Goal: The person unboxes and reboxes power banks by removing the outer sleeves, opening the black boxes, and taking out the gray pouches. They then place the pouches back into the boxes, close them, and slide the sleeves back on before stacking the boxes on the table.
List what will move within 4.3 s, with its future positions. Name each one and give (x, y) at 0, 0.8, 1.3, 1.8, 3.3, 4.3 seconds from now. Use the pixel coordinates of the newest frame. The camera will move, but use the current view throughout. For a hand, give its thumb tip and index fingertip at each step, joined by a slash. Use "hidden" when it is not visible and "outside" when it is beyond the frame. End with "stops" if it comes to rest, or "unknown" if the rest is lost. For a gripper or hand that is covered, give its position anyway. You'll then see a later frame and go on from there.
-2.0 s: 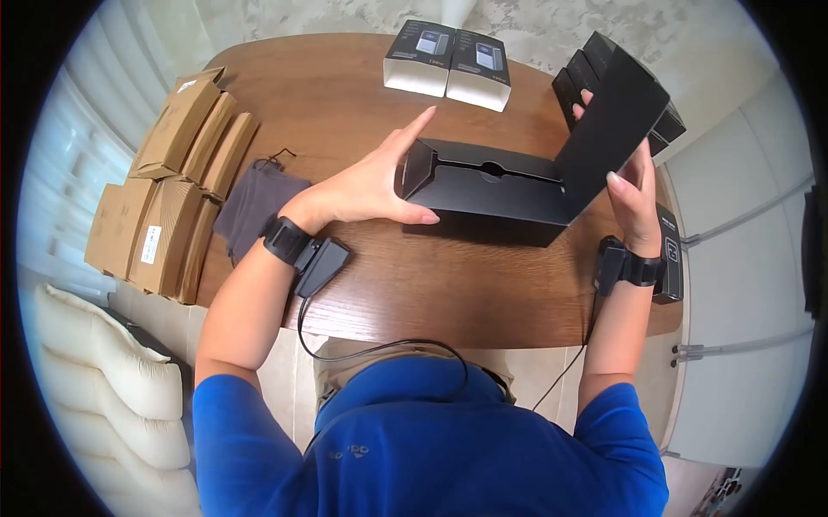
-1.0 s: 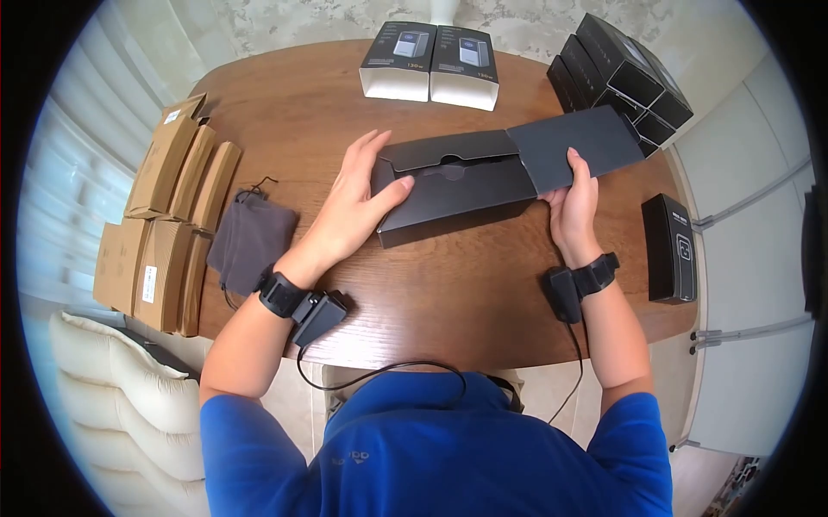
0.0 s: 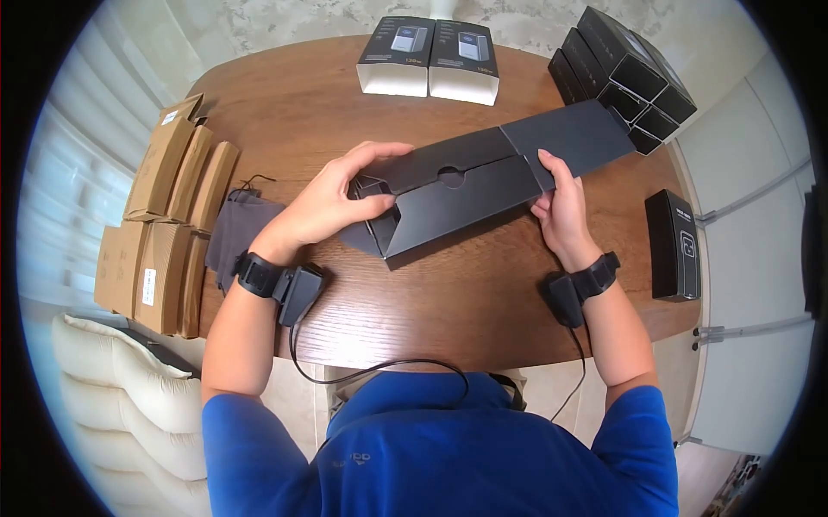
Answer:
black box with smiley logo: (450, 196) (434, 208) (452, 189) (449, 186) (410, 187) (410, 188)
gray drawstring pouch: hidden (428, 192) (428, 192) (441, 179) (191, 124) (192, 231)
left hand: (389, 194)/(409, 150) (358, 137)/(361, 132) (412, 239)/(435, 224) (401, 183)/(406, 176) (114, 158)/(134, 152) (195, 240)/(169, 202)
right hand: (544, 152)/(543, 160) (537, 152)/(526, 156) (544, 146)/(531, 149) (588, 143)/(573, 141) (555, 142)/(545, 146) (553, 144)/(543, 149)

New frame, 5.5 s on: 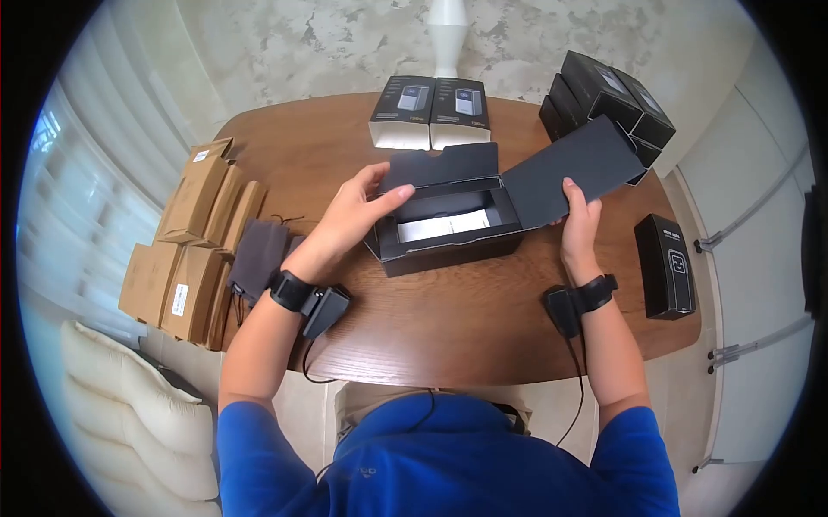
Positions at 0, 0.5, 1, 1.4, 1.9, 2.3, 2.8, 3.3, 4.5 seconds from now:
black box with smiley logo: (448, 226) (461, 240) (457, 244) (450, 243) (451, 251) (456, 252) (461, 252) (493, 262) (628, 246)
left hand: (407, 186)/(390, 170) (432, 297)/(448, 224) (420, 237)/(444, 209) (380, 185)/(390, 170) (399, 191)/(418, 194) (417, 218)/(422, 212) (427, 229)/(429, 226) (439, 248)/(448, 265) (445, 266)/(458, 267)
right hand: (569, 178)/(557, 184) (560, 177)/(549, 190) (562, 181)/(558, 174) (474, 269)/(454, 232) (467, 280)/(442, 265) (461, 293)/(437, 273) (483, 244)/(474, 225) (521, 196)/(504, 200) (610, 298)/(610, 269)

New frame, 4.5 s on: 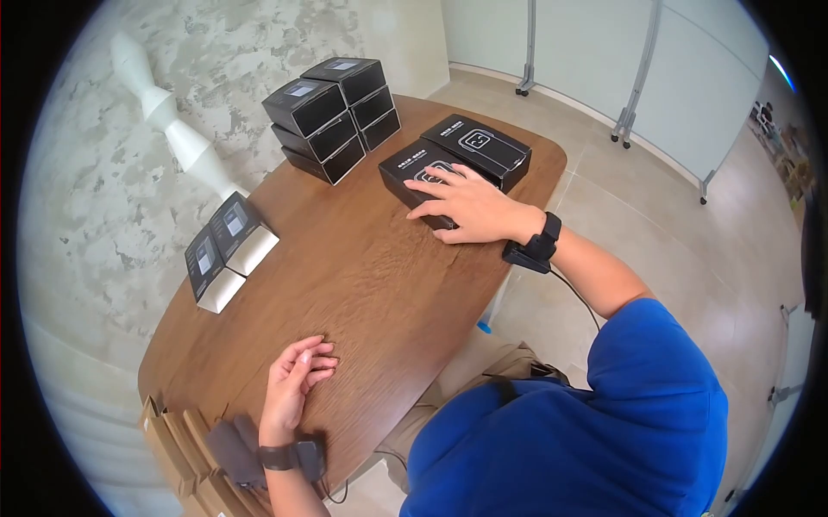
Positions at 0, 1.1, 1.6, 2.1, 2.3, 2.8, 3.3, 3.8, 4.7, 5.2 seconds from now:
black box with smiley logo: (424, 178) (413, 200) stops
printed power bank sleeve: (303, 103) (303, 103) (293, 103) (291, 106) (289, 106) (305, 208) (295, 342) (302, 331) (290, 309) (287, 312)
black box with smiley logo: (318, 114) (318, 114) (296, 113) (297, 118) (295, 117) (331, 206) (313, 386) (308, 376) (284, 314) (281, 318)
left hand: (307, 351)/(320, 339) (309, 352)/(321, 339) (311, 354)/(324, 341) (314, 354)/(325, 341) (314, 353)/(325, 341) (316, 353)/(326, 340) (262, 337)/(268, 321) (270, 337)/(285, 334) (257, 339)/(270, 332) (261, 345)/(274, 338)
right hand: (442, 232)/(417, 217) (336, 183)/(304, 140) (290, 134)/(297, 97) (291, 127)/(308, 92) (290, 127)/(303, 91) (328, 212)/(326, 181) (358, 381)/(338, 360) (349, 348)/(275, 327) (323, 331)/(270, 298) (321, 334)/(266, 313)

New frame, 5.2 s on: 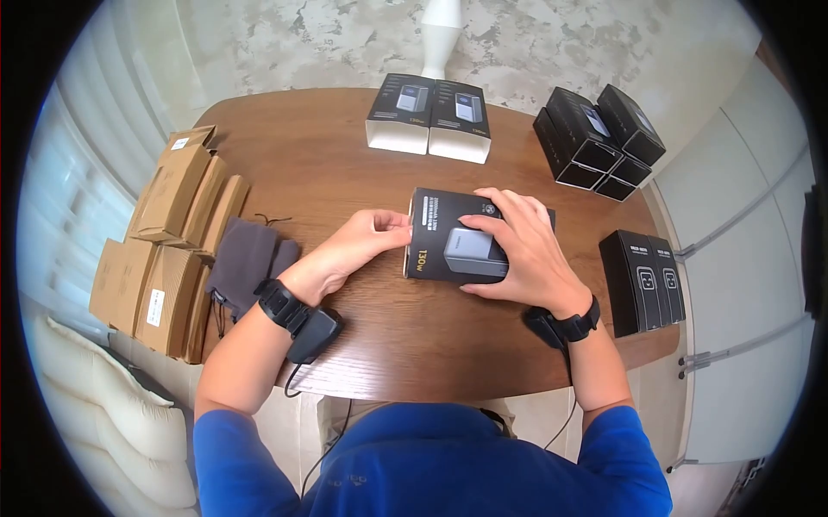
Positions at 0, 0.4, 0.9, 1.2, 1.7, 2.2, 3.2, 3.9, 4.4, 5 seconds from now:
printed power bank sleeve: (476, 237) (477, 231) (493, 223) (508, 214) (565, 190) (523, 199) (480, 215) (462, 204) (468, 226) (448, 206)
black box with smiley logo: (474, 237) (446, 227) (418, 208) (406, 193) (434, 232) (460, 297) (462, 334) stops
left hand: (417, 228)/(417, 230) (400, 208)/(399, 221) (375, 172)/(368, 184) (344, 157)/(354, 169) (379, 177)/(382, 189) (410, 234)/(390, 264) (407, 214)/(412, 235) (404, 213)/(418, 217) (431, 251)/(437, 195) (381, 192)/(385, 182)
right hand: (475, 282)/(471, 220) (480, 276)/(480, 207) (495, 264)/(496, 196) (510, 257)/(513, 190) (589, 196)/(580, 156) (542, 216)/(542, 162) (483, 264)/(496, 190) (486, 256)/(511, 169) (515, 195)/(488, 203) (519, 193)/(503, 193)

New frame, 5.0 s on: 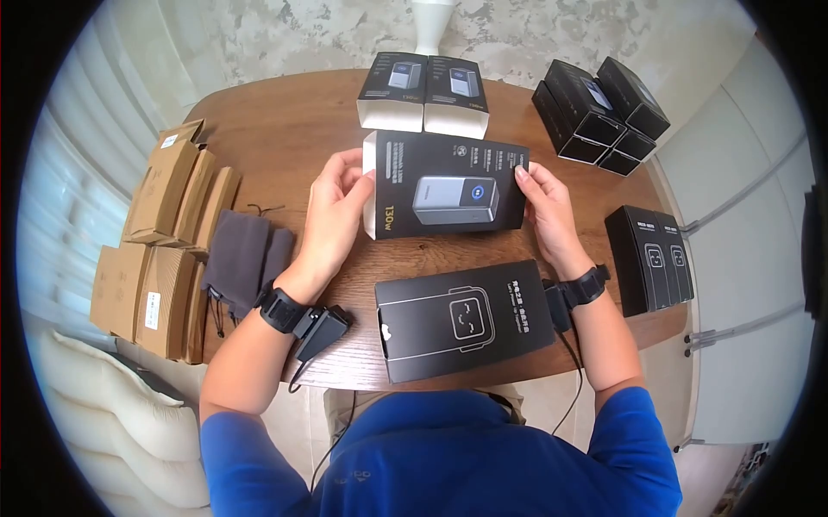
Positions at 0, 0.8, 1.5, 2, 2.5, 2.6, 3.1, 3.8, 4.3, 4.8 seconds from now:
printed power bank sleeve: (446, 185) (449, 182) (481, 180) stops
left hand: (374, 173)/(379, 162) (391, 173)/(398, 191) (413, 197)/(410, 215) (420, 214)/(416, 232) (435, 238)/(434, 262) (432, 237)/(442, 260) (433, 322)/(464, 275) (422, 324)/(459, 266) (431, 240)/(444, 246) (430, 237)/(443, 234)
right hand: (520, 168)/(504, 169) (517, 175)/(502, 173) (539, 162)/(525, 166) (534, 209)/(542, 145) (438, 380)/(409, 310) (440, 379)/(417, 306) (625, 368)/(649, 238) (585, 286)/(582, 268) (583, 281)/(576, 264) (593, 341)/(571, 362)

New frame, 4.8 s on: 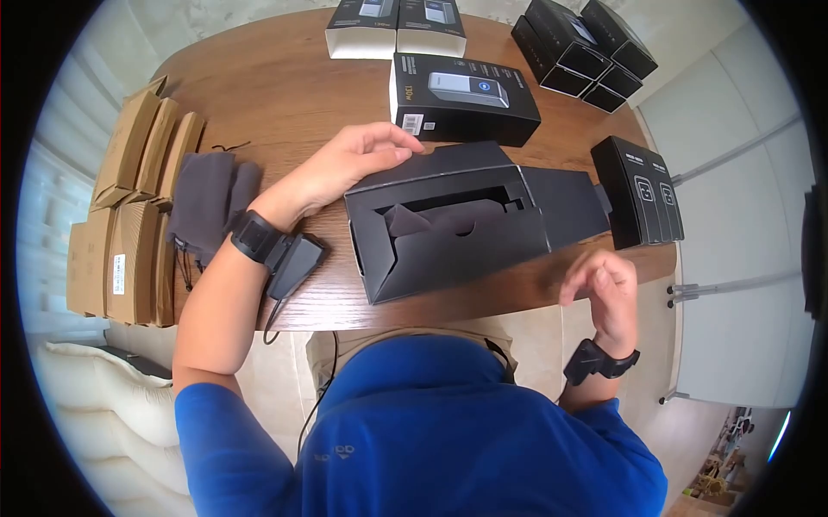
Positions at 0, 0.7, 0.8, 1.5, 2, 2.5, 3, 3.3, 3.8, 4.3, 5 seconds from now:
black box with smiley logo: (448, 233) (437, 236) (440, 236) (433, 236) (425, 245) (438, 239) (419, 239) (424, 241) (390, 244) (321, 265) (295, 322)
gray drawstring pouch: (444, 217) (444, 217) (444, 217) (444, 217) (439, 224) (485, 136) (309, 23) (175, 135) (186, 198) (162, 188) (139, 224)
left hand: (408, 153)/(421, 152) (408, 154)/(422, 154) (408, 156)/(422, 156) (410, 153)/(423, 156) (408, 155)/(420, 155) (408, 152)/(419, 156) (416, 146)/(424, 150) (416, 154)/(429, 151) (417, 146)/(433, 128) (399, 163)/(421, 126) (392, 159)/(413, 145)
right hand: (593, 264)/(569, 290) (515, 279)/(515, 269) (495, 290)/(498, 272) (469, 281)/(461, 245) (464, 241)/(458, 206) (525, 142)/(528, 134) outside (156, 94)/(165, 102) (201, 166)/(230, 152) (196, 144)/(173, 140) (260, 304)/(211, 264)

